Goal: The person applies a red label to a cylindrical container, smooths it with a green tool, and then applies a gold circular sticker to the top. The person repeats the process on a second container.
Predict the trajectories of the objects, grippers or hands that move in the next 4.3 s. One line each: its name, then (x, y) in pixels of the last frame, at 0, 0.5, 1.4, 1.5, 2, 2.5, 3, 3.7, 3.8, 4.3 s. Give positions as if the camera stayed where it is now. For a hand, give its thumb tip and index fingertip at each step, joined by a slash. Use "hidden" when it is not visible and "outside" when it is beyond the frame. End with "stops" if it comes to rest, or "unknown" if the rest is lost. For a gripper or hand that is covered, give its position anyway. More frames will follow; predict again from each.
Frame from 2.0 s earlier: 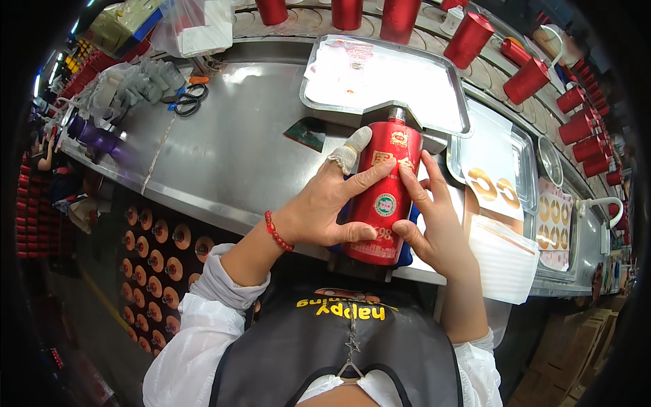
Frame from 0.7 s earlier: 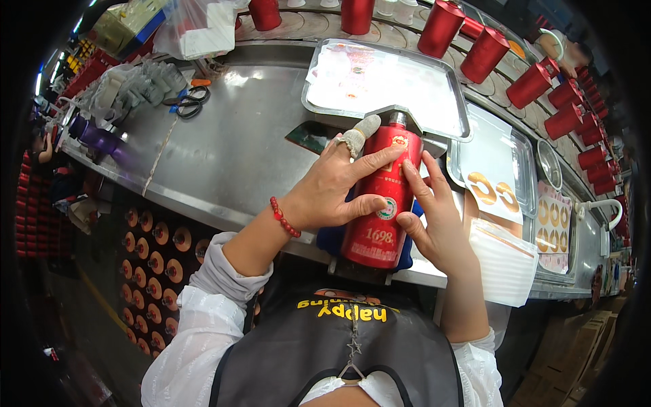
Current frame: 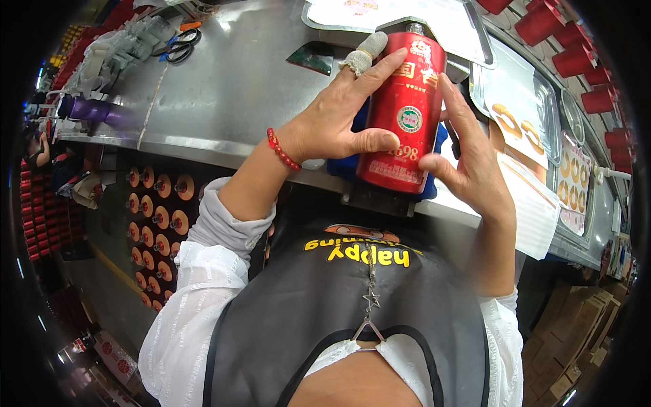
dark green scraper: hidden hidden hidden (440, 93) (446, 147) (452, 187) (418, 168) (437, 174) (444, 167) (456, 50)
left hand: (397, 160)/(405, 56) (419, 133)/(441, 78) (382, 201)/(359, 112) (387, 194)/(363, 105) (387, 189)/(365, 100) (392, 184)/(373, 97) (395, 180)/(390, 105) (363, 169)/(370, 120) (344, 108)/(349, 81) (319, 66)/(311, 52)
right hand: (413, 173)/(442, 80) (421, 168)/(454, 90) (404, 166)/(407, 155) (437, 92)/(443, 85) (448, 127)/(451, 129) (423, 192)/(431, 173) (420, 147)/(431, 136) (438, 156)/(443, 149) (438, 154)/(447, 143) (453, 36)/(461, 34)

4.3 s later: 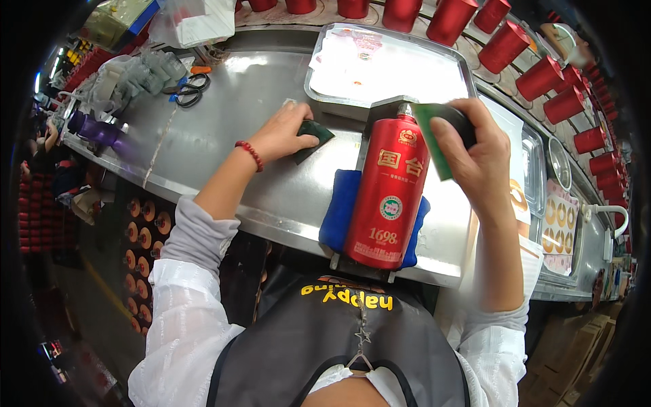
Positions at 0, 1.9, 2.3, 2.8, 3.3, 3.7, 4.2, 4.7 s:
dark green scraper: (313, 137) (308, 172) (312, 168) stops
thin gold decal strip: hidden hidden hidden (493, 220) (454, 238) (386, 264) (376, 253) (376, 253)
left hand: (319, 135)/(313, 118) (300, 154)/(295, 139) (309, 192)/(311, 172) (339, 248)/(332, 193) (372, 282)/(374, 206) (372, 264)/(361, 259) (346, 240)/(349, 247) (353, 243)/(344, 246)
right hand: (442, 122)/(450, 117) (514, 232)/(513, 215) (499, 230)/(508, 221) (500, 225)/(504, 223) (473, 261)/(478, 258) (398, 271)/(408, 268) (398, 259)/(408, 260) (395, 259)/(407, 260)

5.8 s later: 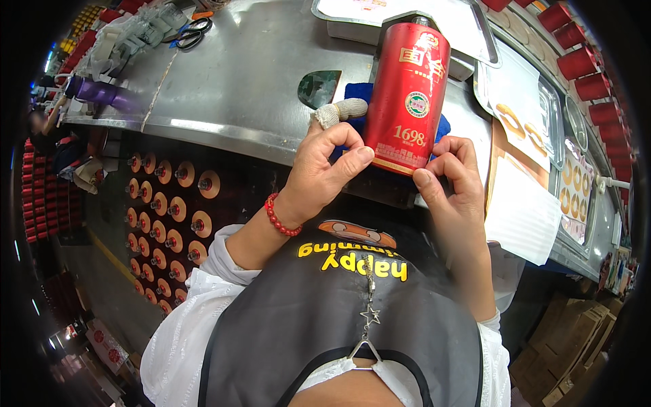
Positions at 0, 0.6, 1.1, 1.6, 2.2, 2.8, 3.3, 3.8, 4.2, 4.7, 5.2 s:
thin gold decal strip: (393, 166) (393, 166) (394, 166) (396, 164) (409, 171) (408, 170) (418, 175) (400, 169) (405, 171) (411, 174) (400, 167)
left hand: (370, 153)/(358, 160) (371, 155)/(358, 160) (368, 156)/(359, 156) (352, 168)/(353, 142) (364, 185)/(385, 174) (379, 170)/(397, 158) (375, 188)/(387, 201) (377, 168)/(367, 122) (401, 175)/(433, 162) (368, 187)/(383, 190) (389, 165)/(392, 118)
right hand: (414, 174)/(427, 178) (413, 173)/(428, 178) (417, 174)/(433, 179) (421, 172)/(437, 182) (423, 173)/(432, 179) (428, 182)/(436, 181) (442, 183)/(449, 187) (443, 180)/(449, 190) (447, 180)/(450, 193) (443, 186)/(449, 195) (440, 183)/(448, 193)

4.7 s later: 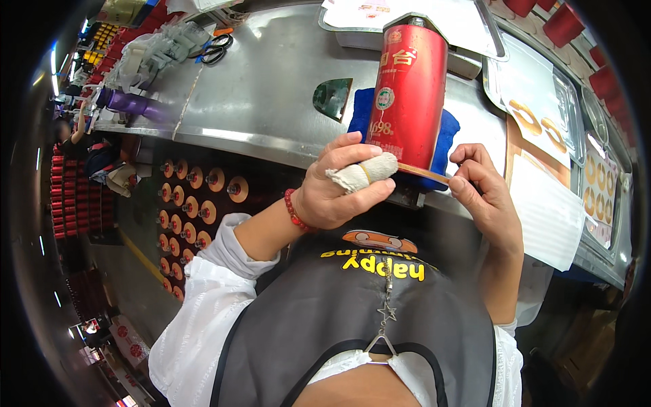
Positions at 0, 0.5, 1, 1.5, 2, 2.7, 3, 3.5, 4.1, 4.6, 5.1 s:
thin gold decal strip: (417, 172) (408, 167) (426, 172) (423, 170) (420, 170) (419, 169) (429, 172) (430, 172) (395, 161) (400, 164) (402, 165)
left hand: (377, 187)/(388, 188) (396, 165)/(390, 117) (379, 180)/(396, 186) (380, 178)/(389, 185) (378, 177)/(393, 185) (378, 175)/(394, 184) (387, 178)/(401, 185) (397, 178)/(420, 179) (391, 162)/(374, 105) (399, 160)/(365, 90) (403, 162)/(367, 90)
right hand: (450, 184)/(459, 193) (447, 181)/(458, 192) (450, 179)/(457, 189) (444, 177)/(451, 188) (441, 176)/(449, 188) (437, 174)/(445, 186) (438, 174)/(445, 185) (435, 173)/(443, 183) (432, 174)/(443, 182) (422, 188)/(435, 184) (417, 185)/(429, 181)

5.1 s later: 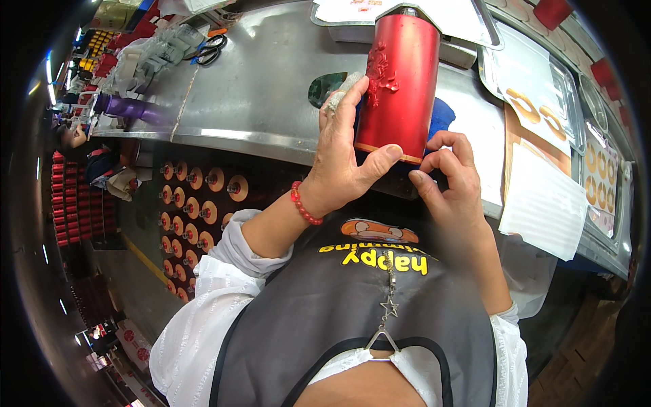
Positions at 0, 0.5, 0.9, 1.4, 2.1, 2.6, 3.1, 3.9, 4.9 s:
red bottle with gold lettering: (399, 88) (399, 87) (398, 87) (400, 88) (398, 87) (403, 83) (397, 84) (399, 85) (217, 284)
dark green scraper: hidden hidden hidden hidden hidden (425, 165) (426, 172) (430, 182) hidden
thin gold decal strip: (399, 157) (399, 157) (399, 157) (399, 158) (411, 157) (385, 150) (380, 150) (386, 154) (281, 256)
left hand: (400, 153)/(360, 82) (400, 148)/(361, 80) (402, 155)/(361, 82) (371, 169)/(375, 138) (370, 166)/(397, 156) (395, 159)/(376, 94) (388, 157)/(368, 102) (362, 149)/(353, 100) (166, 295)/(170, 281)
right hand: (415, 177)/(427, 172) (414, 176)/(427, 171) (414, 175)/(427, 171) (413, 177)/(426, 172) (438, 177)/(432, 162) (425, 147)/(426, 133) (424, 157)/(427, 141) (435, 167)/(437, 151) outside

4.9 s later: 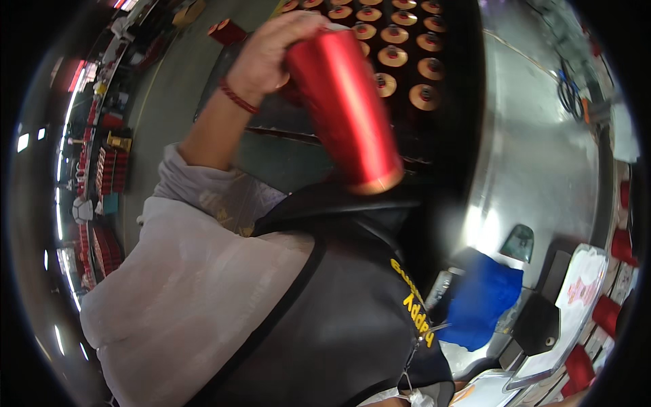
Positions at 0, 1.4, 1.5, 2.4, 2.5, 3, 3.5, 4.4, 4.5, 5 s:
plain red bottle: hidden (562, 351) (556, 297) (549, 165) (549, 164) (550, 174) (544, 177) stops
left hand: (308, 20)/(328, 23) (451, 92)/(460, 57) (489, 201)/(538, 151) (537, 198)/(568, 153) (538, 196)/(568, 152) (547, 146)/(573, 130) (606, 216)/(601, 219) (591, 255)/(589, 245) (591, 254)/(588, 245) (594, 250)/(591, 248)

